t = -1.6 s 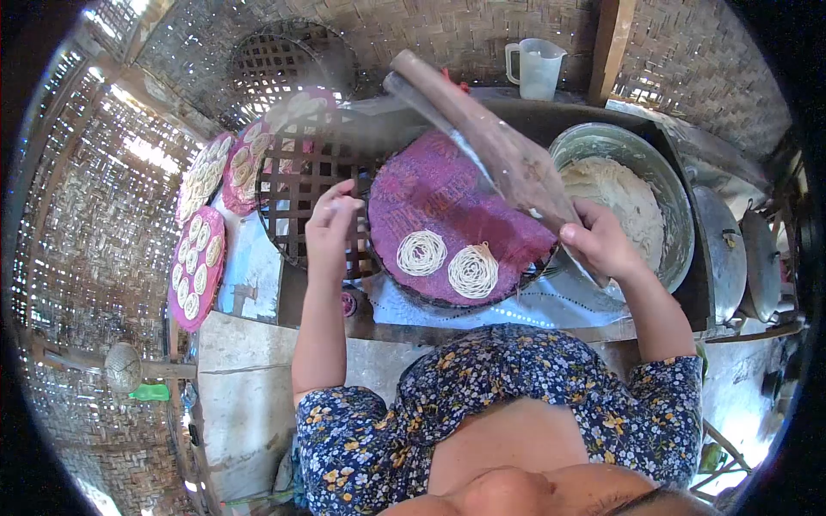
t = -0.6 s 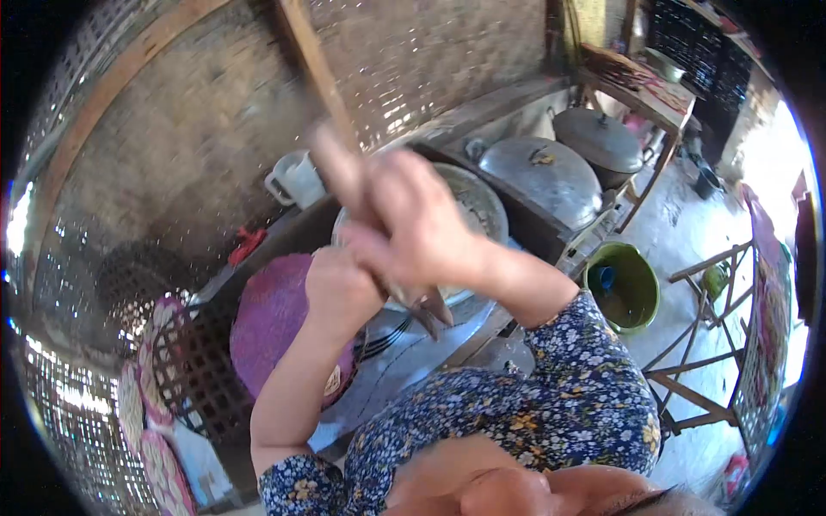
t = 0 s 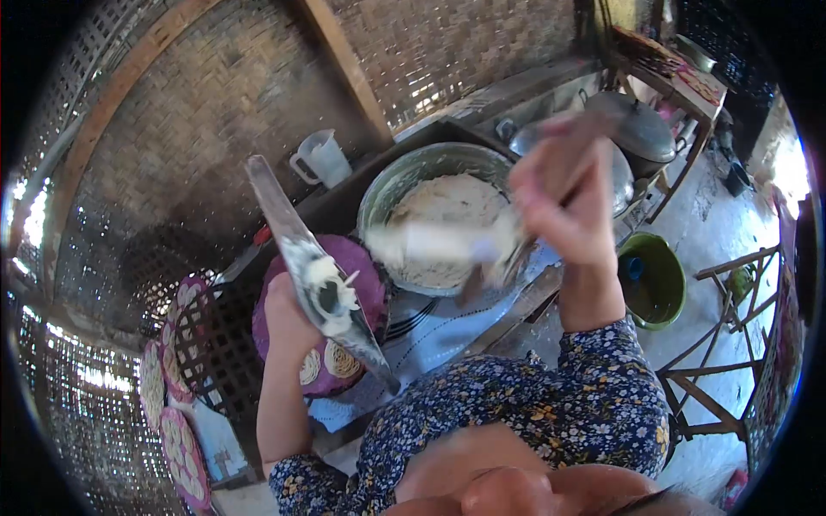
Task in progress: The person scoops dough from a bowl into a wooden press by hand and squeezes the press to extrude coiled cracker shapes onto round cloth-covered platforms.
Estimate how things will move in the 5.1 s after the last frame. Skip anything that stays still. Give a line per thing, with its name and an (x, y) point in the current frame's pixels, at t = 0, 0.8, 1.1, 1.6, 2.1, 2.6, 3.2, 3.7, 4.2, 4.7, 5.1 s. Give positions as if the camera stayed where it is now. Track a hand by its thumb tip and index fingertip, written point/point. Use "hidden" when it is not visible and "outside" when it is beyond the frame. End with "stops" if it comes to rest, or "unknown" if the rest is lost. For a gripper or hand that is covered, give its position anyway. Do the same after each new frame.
wooden press half with metal barrel: (328, 292) (221, 360) (231, 372) (232, 353) (342, 265) (373, 239) (333, 231) (381, 233) (379, 238) (363, 233) (344, 224)
wooden press handle with white plunger: (523, 232) (335, 309) (334, 341) (342, 330) (375, 302) (400, 287) (389, 288) (398, 292) (397, 293) (391, 298) (397, 277)
wooden dough spatula: hidden (511, 238) (520, 231) (517, 248) (440, 183) (404, 191) (422, 186) (413, 176) (394, 174) (406, 193) (402, 242)
left hand: (344, 296)/(327, 280) (242, 364)/(240, 324) (253, 386)/(243, 348) (266, 374)/(256, 337) (354, 268)/(342, 247) (383, 245)/(371, 225) (364, 236)/(361, 219) (394, 239)/(380, 227) (385, 240)/(375, 228) (379, 244)/(365, 230) (345, 225)/(350, 214)
right hand: (524, 190)/(548, 144) (507, 237)/(506, 233) (520, 241)/(521, 236) (510, 264)/(511, 260) (468, 191)/(458, 180) (395, 227)/(393, 219) (445, 191)/(445, 169) (406, 204)/(408, 195) (420, 172)/(421, 152) (421, 201)/(417, 186) (418, 241)/(424, 226)

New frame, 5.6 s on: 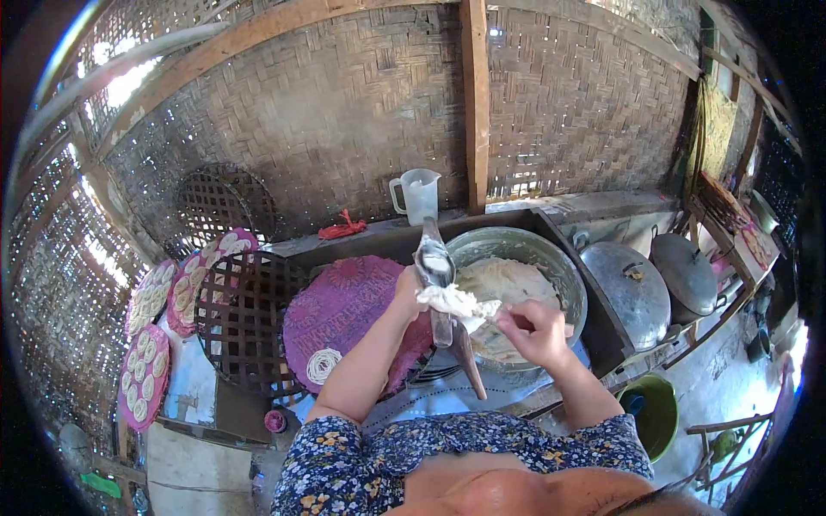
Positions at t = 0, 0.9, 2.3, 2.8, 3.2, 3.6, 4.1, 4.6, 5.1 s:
wooden press half with metal barrel: (434, 266) (396, 258) (411, 334) (319, 325) (293, 314) (259, 401) (246, 409) (251, 399) (246, 395)
wooden press handle with white plunger: (460, 342) (448, 332) (435, 274) (404, 300) (411, 399) (516, 276) (527, 267) (529, 270) (522, 265)
wooden dough spatula: (496, 313) (534, 282) (493, 321) (551, 323) (524, 348) stops
left hand: (438, 271)/(441, 267) (416, 267)/(422, 254) (432, 309)/(415, 279) (377, 313)/(348, 282) (315, 364)/(314, 326) (276, 396)/(283, 361) (248, 398)/(271, 373) (255, 379)/(276, 368) (253, 382)/(271, 359)
right hand: (503, 315)/(512, 309) (541, 294)/(543, 290) (501, 334)/(505, 336) (554, 325)/(561, 325) (476, 351)/(387, 390) (502, 282)/(504, 265) (523, 294)/(534, 253) (539, 298)/(532, 255) (523, 289)/(529, 250)

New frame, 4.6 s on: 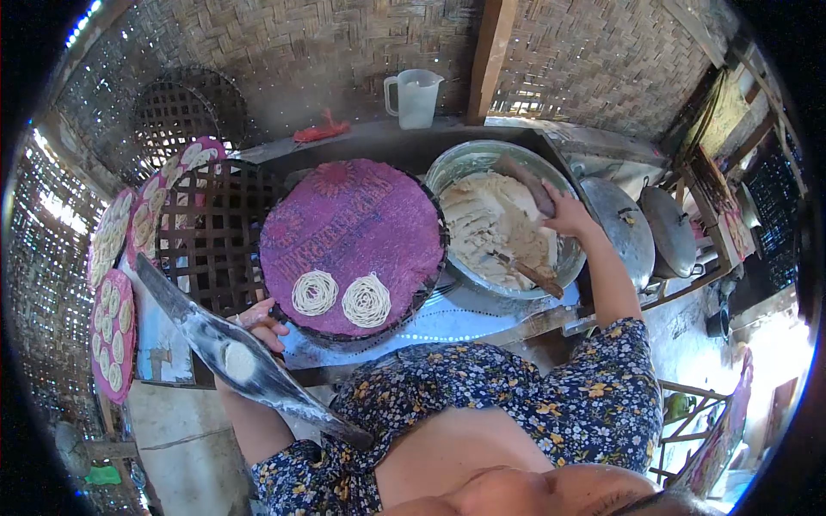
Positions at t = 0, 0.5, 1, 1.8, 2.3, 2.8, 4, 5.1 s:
wooden press half with metal barrel: (239, 360) (233, 358) (367, 261) (379, 243) (351, 282) (386, 238) (374, 239) (422, 220)
wooden press handle with white plunger: (539, 193) (530, 186) (503, 191) (416, 230) (388, 235) (398, 215) (392, 225) (436, 206)
left hand: (241, 333)/(264, 312) (240, 341)/(257, 300) (383, 287)/(369, 236) (413, 278)/(402, 239) (241, 211)/(276, 115) (265, 163)/(304, 159) (220, 163)/(253, 182) (414, 188)/(425, 199)
right hand: (547, 225)/(545, 178) (529, 212)/(539, 173) (507, 206)/(492, 172) (418, 304)/(425, 226) (491, 306)/(428, 293) (464, 243)/(455, 264) (473, 291)/(452, 235) (484, 267)/(481, 216)

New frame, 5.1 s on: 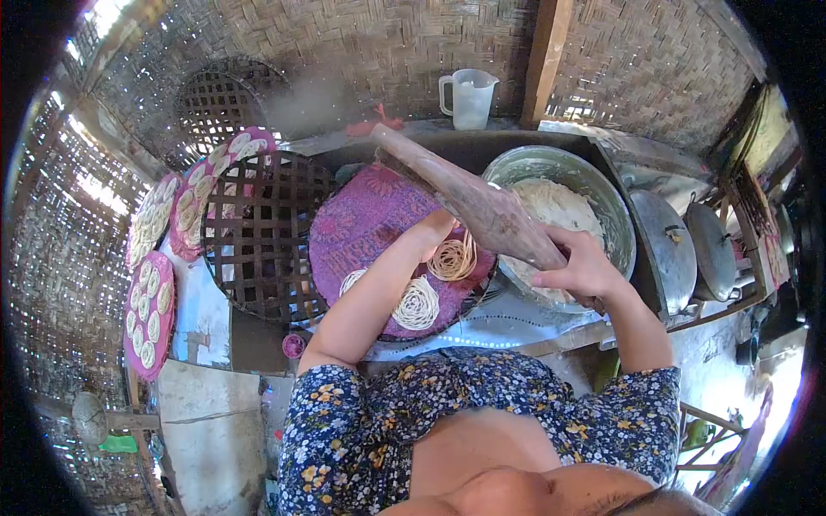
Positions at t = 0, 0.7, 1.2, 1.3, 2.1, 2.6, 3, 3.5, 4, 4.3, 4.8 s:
wooden press half with metal barrel: (478, 230) (488, 204) (401, 239) (398, 236) (380, 243) (374, 244) (406, 239) (419, 221) (389, 206) (305, 288) (259, 345)
wooden press handle with white plunger: (493, 217) (507, 187) (410, 213) (404, 212) (395, 222) (389, 228) (422, 224) (432, 208) (406, 194) (302, 279) (242, 350)
left hand: (470, 195)/(479, 205) (422, 240)/(403, 213) (261, 165)/(298, 128) (262, 172)/(296, 137) (234, 185)/(262, 149) (222, 185)/(252, 150) (361, 170)/(401, 173) (407, 214)/(415, 213) (386, 236)/(370, 201) (332, 269)/(315, 253) (245, 329)/(251, 313)
right hand: (536, 283)/(536, 230) (537, 258)/(531, 240) (459, 219)/(461, 260) (445, 219)/(453, 254) (466, 240)/(469, 245) (449, 250)/(453, 241) (475, 255)/(489, 264) (478, 243)/(492, 248) (452, 236)/(458, 238) (416, 226)/(422, 220) (440, 241)/(437, 236)

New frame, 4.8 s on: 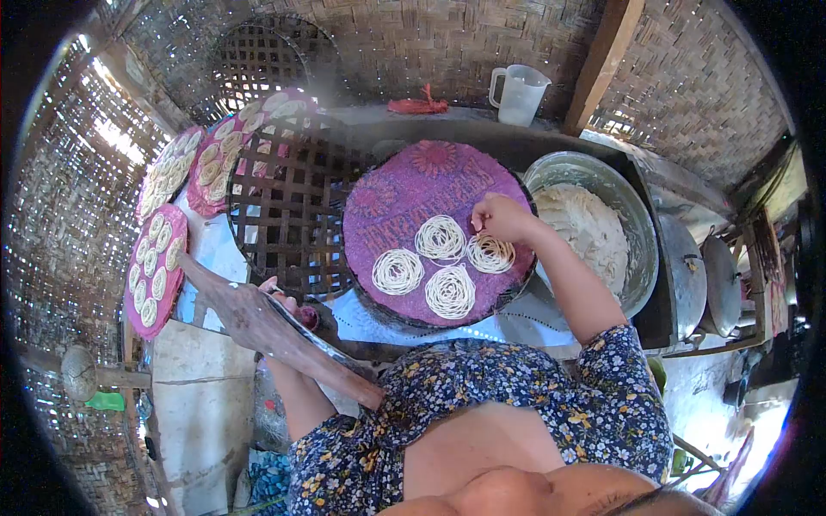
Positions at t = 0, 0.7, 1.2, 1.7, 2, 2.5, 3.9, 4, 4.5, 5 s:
wooden press half with metal barrel: (277, 316) (289, 324) (275, 324) (276, 323) (286, 319) (301, 323) (597, 276) (600, 269) (576, 243) (512, 218)
wooden press handle with white plunger: (258, 320) (267, 322) (250, 324) (249, 325) (258, 320) (272, 322) (696, 330) (695, 324) (711, 262) (608, 245)
coiled dough cracker: (440, 240) (438, 239) (440, 243) (438, 237) (452, 232) (572, 184) hidden hidden hidden hidden
left hand: (264, 297)/(272, 281) (244, 290)/(282, 269) (297, 296)/(295, 258) (300, 311)/(295, 273) (312, 308)/(308, 271) (334, 315)/(322, 280) (579, 287)/(582, 269) (582, 284)/(586, 266) (590, 265)/(597, 240) (552, 234)/(547, 174)
right hand: (482, 232)/(479, 226) (446, 241)/(453, 222) (439, 224)/(436, 211) (443, 245)/(434, 231) (458, 239)/(446, 221) (579, 197)/(577, 175) (711, 289)/(721, 266) (712, 281)/(720, 262) (752, 273)/(755, 276) (590, 294)/(595, 281)

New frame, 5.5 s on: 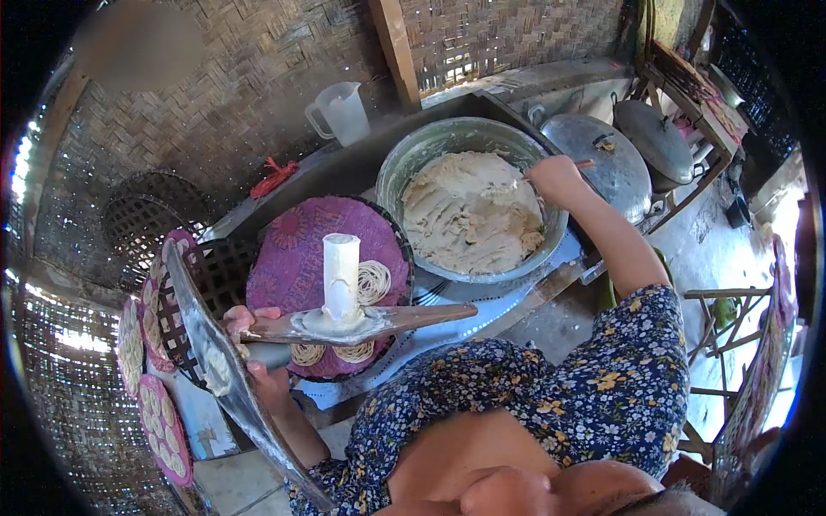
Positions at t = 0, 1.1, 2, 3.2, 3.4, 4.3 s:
wooden press half with metal barrel: (217, 366) (226, 379) (438, 235) (418, 210) (376, 189) (368, 189)
wooden press handle with white plunger: (343, 324) (345, 338) (436, 284) (428, 278) (426, 257) (422, 254)
wooden dough spatula: (542, 178) (526, 221) (534, 190) (531, 200) (545, 140) (484, 245)
left hand: (254, 371)/(246, 316) (274, 385)/(247, 332) (455, 256)/(429, 207) (433, 214)/(413, 195) (410, 212)/(394, 177) (393, 201)/(383, 187)
right hand: (543, 186)/(543, 184) (521, 229)/(522, 223) (570, 195)/(560, 172) (522, 207)/(528, 201) (556, 170)/(563, 162) (496, 253)/(504, 239)

